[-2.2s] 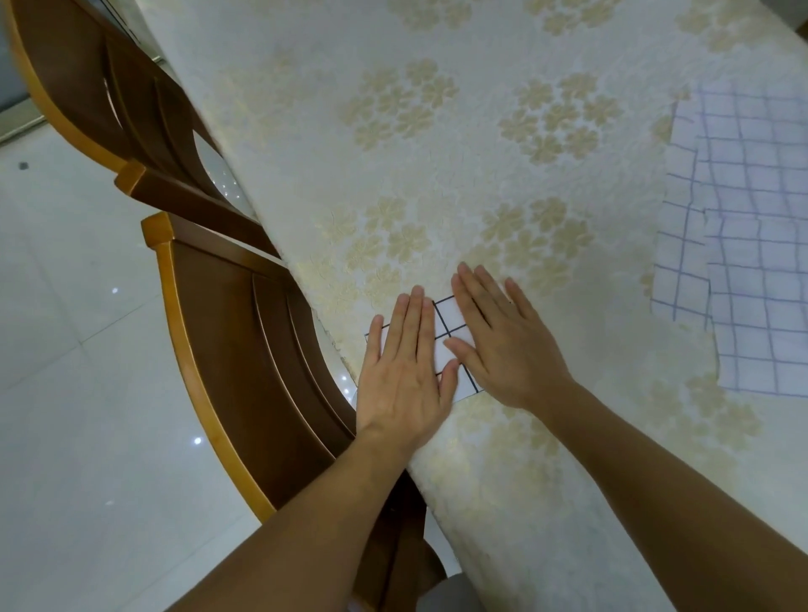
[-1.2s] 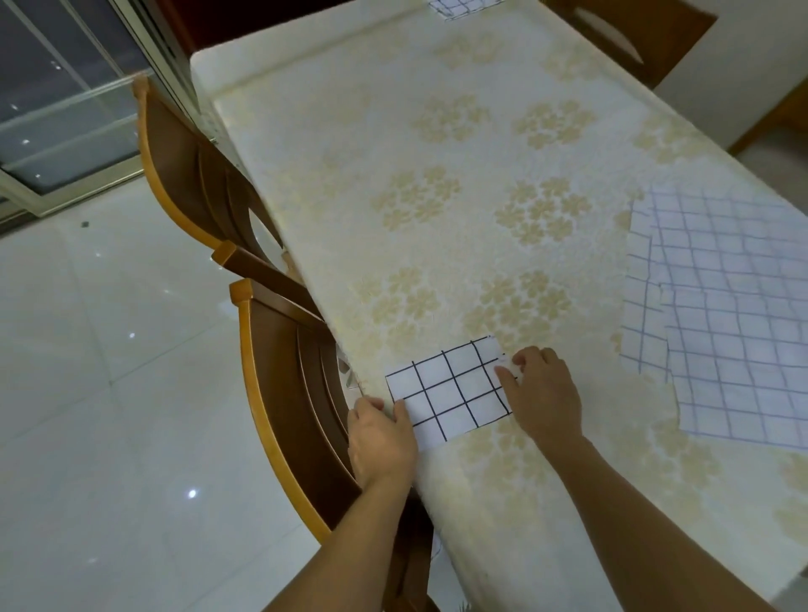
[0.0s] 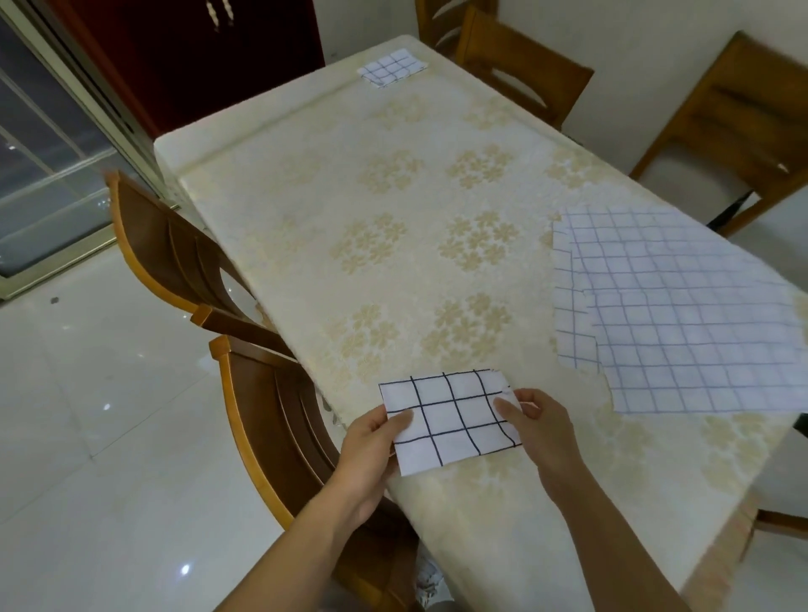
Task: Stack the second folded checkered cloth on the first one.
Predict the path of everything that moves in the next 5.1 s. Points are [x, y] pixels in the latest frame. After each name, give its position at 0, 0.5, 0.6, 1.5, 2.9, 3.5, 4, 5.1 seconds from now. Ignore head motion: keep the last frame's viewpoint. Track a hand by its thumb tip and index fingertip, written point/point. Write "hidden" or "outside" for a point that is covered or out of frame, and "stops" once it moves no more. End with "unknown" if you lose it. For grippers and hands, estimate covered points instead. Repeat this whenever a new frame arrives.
small folded checkered cloth: [449, 419] [448, 449] [441, 455] [205, 557] outside outside outside outside
left hand: [409, 418]/[420, 412] [397, 433]/[409, 419] [387, 439]/[402, 426] [100, 593]/outside outside outside outside outside
right hand: [496, 403]/[499, 406] [496, 436]/[485, 421] [492, 438]/[482, 428] [267, 489]/[259, 504] outside outside outside [14, 50]/[26, 77]

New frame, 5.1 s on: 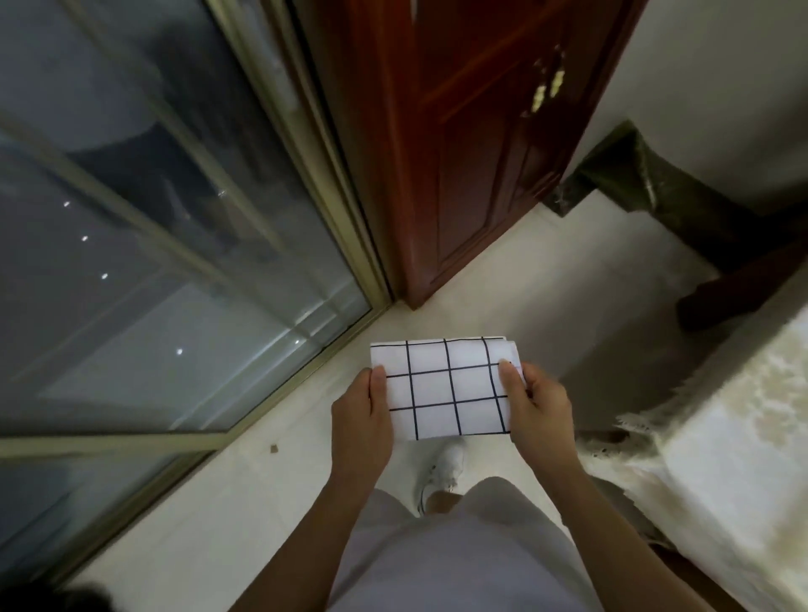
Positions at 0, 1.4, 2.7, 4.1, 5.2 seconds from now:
small folded checkered cloth: [446, 387] [663, 123] outside outside outside
left hand: [375, 371]/[389, 400] [633, 78]/[622, 87] outside outside outside
right hand: [506, 363]/[510, 400] [727, 117]/[702, 144] outside outside outside

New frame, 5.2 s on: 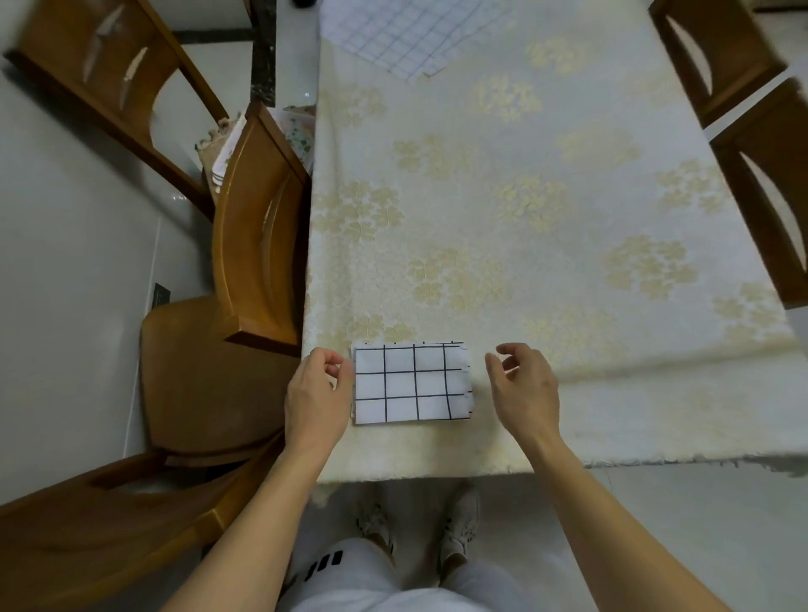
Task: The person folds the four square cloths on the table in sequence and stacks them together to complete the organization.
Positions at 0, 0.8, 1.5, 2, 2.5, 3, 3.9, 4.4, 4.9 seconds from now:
left hand: [347, 360]/[343, 366] [418, 407]/[403, 352] [416, 442]/[411, 394] [495, 486]/[497, 435] outside/[772, 565] outside outside outside outside
right hand: [493, 354]/[499, 349] [508, 398]/[525, 341] [489, 456]/[509, 407] [576, 523]/[602, 479] outside outside outside outside outside

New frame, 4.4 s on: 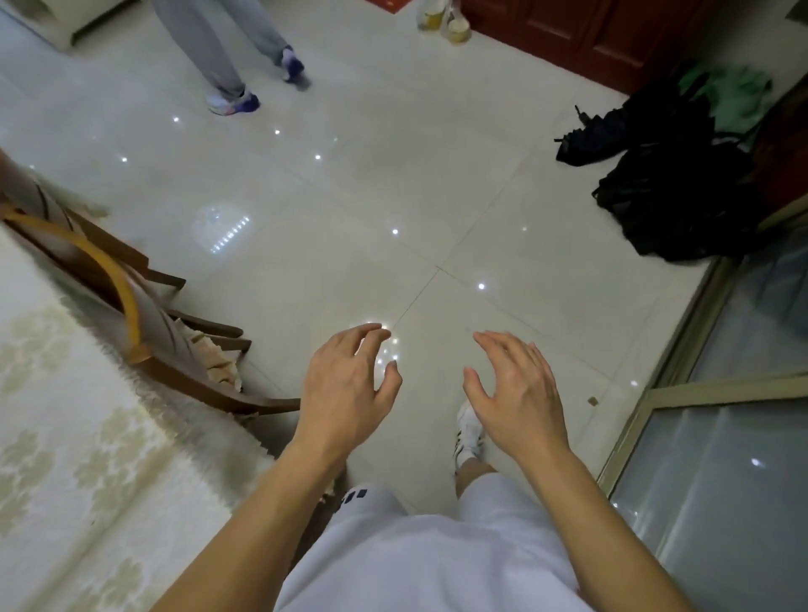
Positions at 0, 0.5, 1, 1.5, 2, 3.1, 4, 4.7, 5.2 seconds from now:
left hand: [387, 364]/[380, 339] [408, 271]/[385, 242] [264, 270]/[236, 257] [103, 238]/[76, 235] [38, 200]/[7, 198] outside outside outside outside
right hand: [474, 370]/[478, 341] [473, 249]/[467, 227] [318, 235]/[308, 218] [167, 202]/[152, 186] [85, 168]/[66, 154] outside outside outside outside

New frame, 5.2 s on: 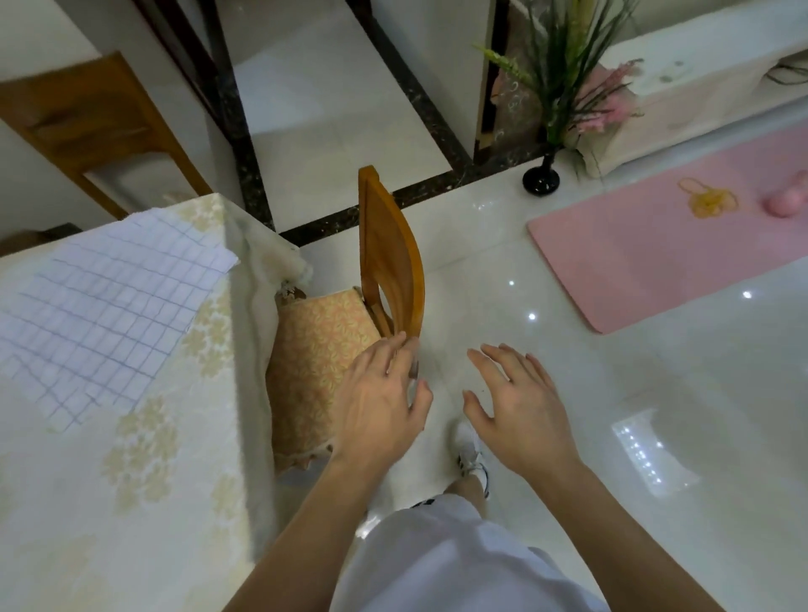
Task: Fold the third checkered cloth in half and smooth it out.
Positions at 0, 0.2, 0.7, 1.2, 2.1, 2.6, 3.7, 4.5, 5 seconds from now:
left hand: [419, 382]/[407, 346] [427, 319]/[413, 292] [425, 226]/[406, 211] [433, 131]/[409, 126] [312, 109]/[293, 119] [245, 144]/[230, 162] [161, 229]/[153, 254] [167, 243]/[155, 261] [177, 247]/[156, 262]
right hand: [471, 393]/[476, 363] [471, 320]/[473, 292] [461, 219]/[457, 207] [470, 121]/[455, 118] [338, 97]/[321, 97] [256, 118]/[241, 129] [134, 196]/[125, 218] [157, 236]/[145, 257] [140, 237]/[136, 254]

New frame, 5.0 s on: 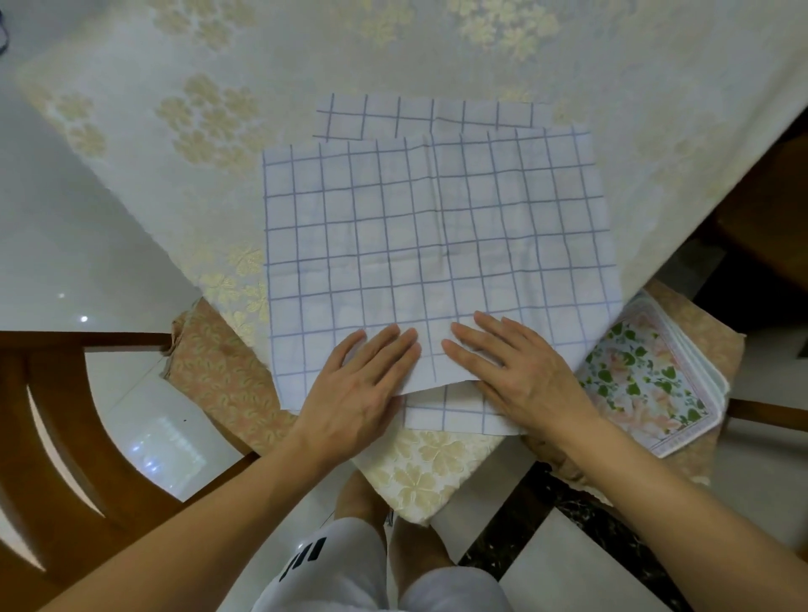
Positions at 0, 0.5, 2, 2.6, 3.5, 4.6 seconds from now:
large white checkered cloth: [439, 268] [402, 267] [411, 267] [407, 289] [421, 246] [414, 221]
left hand: [396, 387]/[410, 345] [292, 379]/[328, 338] [258, 333]/[292, 306] [255, 379]/[287, 349] [316, 157]/[328, 153] [325, 197]/[320, 155]
right hand: [474, 370]/[452, 339] [533, 381]/[496, 335] [569, 426]/[525, 356] [528, 438]/[497, 383] [533, 202]/[522, 180] [497, 194]/[524, 161]

